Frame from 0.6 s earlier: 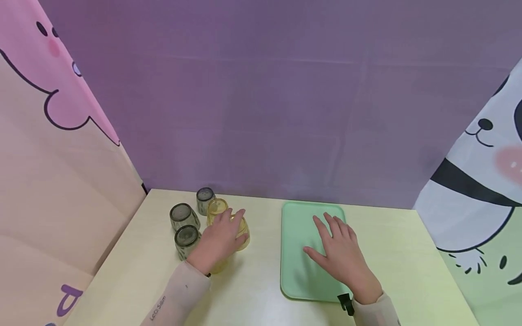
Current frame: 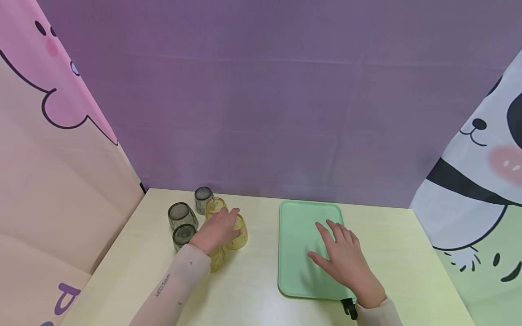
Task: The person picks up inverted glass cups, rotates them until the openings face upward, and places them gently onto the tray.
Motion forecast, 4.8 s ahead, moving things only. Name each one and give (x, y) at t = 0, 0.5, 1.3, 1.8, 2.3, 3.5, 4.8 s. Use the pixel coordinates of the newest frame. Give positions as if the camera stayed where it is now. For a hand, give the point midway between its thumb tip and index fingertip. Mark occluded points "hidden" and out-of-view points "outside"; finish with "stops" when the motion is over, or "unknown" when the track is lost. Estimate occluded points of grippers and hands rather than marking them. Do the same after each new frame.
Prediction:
yellow glass cup: (237, 234) (238, 232) (239, 233) (245, 227) (250, 222) (255, 223) (265, 227)
left hand: (234, 220) (234, 221) (233, 220) (237, 215) (236, 212) (235, 214) (245, 218)

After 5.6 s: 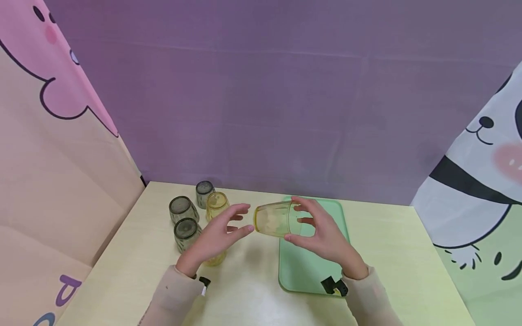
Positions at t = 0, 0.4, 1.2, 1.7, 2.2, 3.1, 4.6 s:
yellow glass cup: (277, 219) (287, 211) (293, 198) stops
left hand: (245, 215) (239, 219) (230, 227) (223, 234) (217, 238) (214, 241) (213, 242)
right hand: (279, 216) (283, 208) (286, 194) (288, 191) (285, 190) (283, 192) (297, 216)

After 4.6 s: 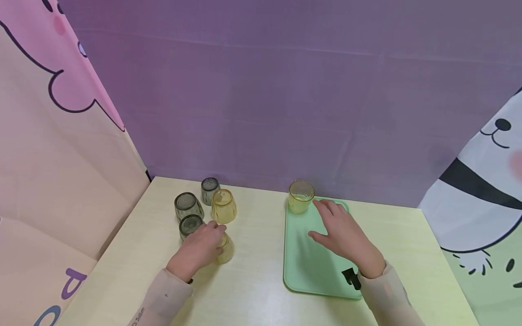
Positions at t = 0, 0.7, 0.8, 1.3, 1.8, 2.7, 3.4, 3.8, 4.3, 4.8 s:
yellow glass cup: (224, 248) (229, 245) (230, 246) (234, 241) (239, 236) (248, 231) (250, 225) (255, 227) (261, 229) (265, 230)
left hand: (218, 240) (222, 235) (222, 235) (226, 230) (229, 227) (232, 224) (231, 220) (235, 221) (240, 224) (244, 225)
right hand: (304, 216) (308, 227) (308, 228) (309, 229) (310, 227) (312, 224) (309, 224) (297, 226) (279, 226) (273, 226)

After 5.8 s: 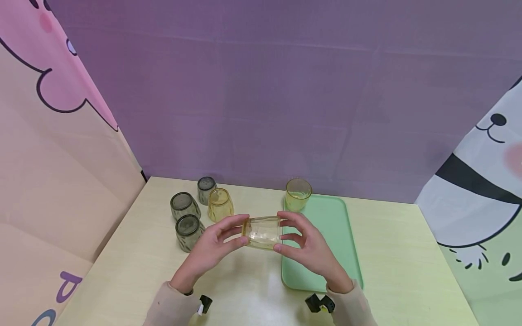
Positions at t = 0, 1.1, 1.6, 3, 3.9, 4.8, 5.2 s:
yellow glass cup: (263, 232) (270, 232) (281, 233) (316, 216) (328, 202) stops
left hand: (242, 226) (238, 230) (235, 234) (232, 239) (232, 240) (212, 229) (203, 226)
right hand: (269, 228) (273, 227) (278, 229) (308, 210) (317, 196) stops

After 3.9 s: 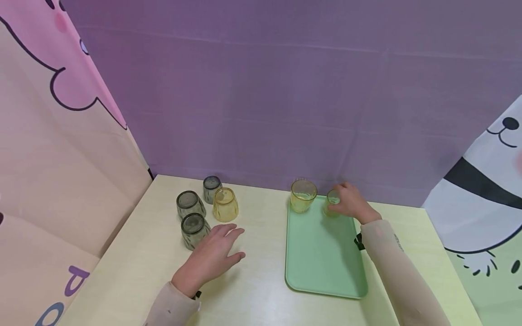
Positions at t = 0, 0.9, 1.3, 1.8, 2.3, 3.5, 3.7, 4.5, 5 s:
gray glass cup: (196, 230) (196, 230) (196, 230) (196, 230) (206, 233) (205, 234) (205, 235) (219, 240) (230, 239)
left hand: (237, 239) (217, 228) (208, 225) (204, 221) (201, 220) (199, 221) (199, 222) (211, 223) (219, 223)
right hand: (322, 197) (323, 198) (324, 198) (327, 200) (327, 204) (323, 218) (322, 219) (321, 223) (320, 228)

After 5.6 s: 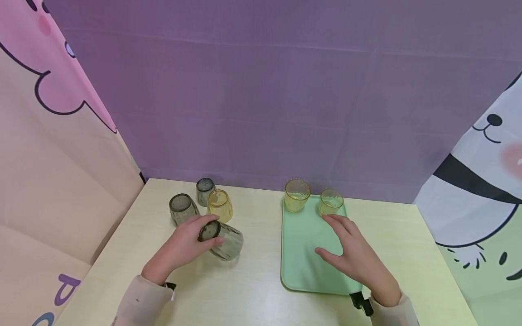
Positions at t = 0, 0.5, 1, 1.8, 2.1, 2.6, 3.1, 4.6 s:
gray glass cup: (222, 240) (227, 236) (232, 229) (238, 228) (244, 229) (252, 231) (257, 233) (259, 234)
left hand: (215, 225) (216, 223) (214, 219) (216, 221) (221, 222) (230, 223) (235, 224) (235, 227)
right hand: (311, 231) (309, 231) (308, 229) (298, 225) (291, 225) (275, 227) (267, 228) (267, 230)

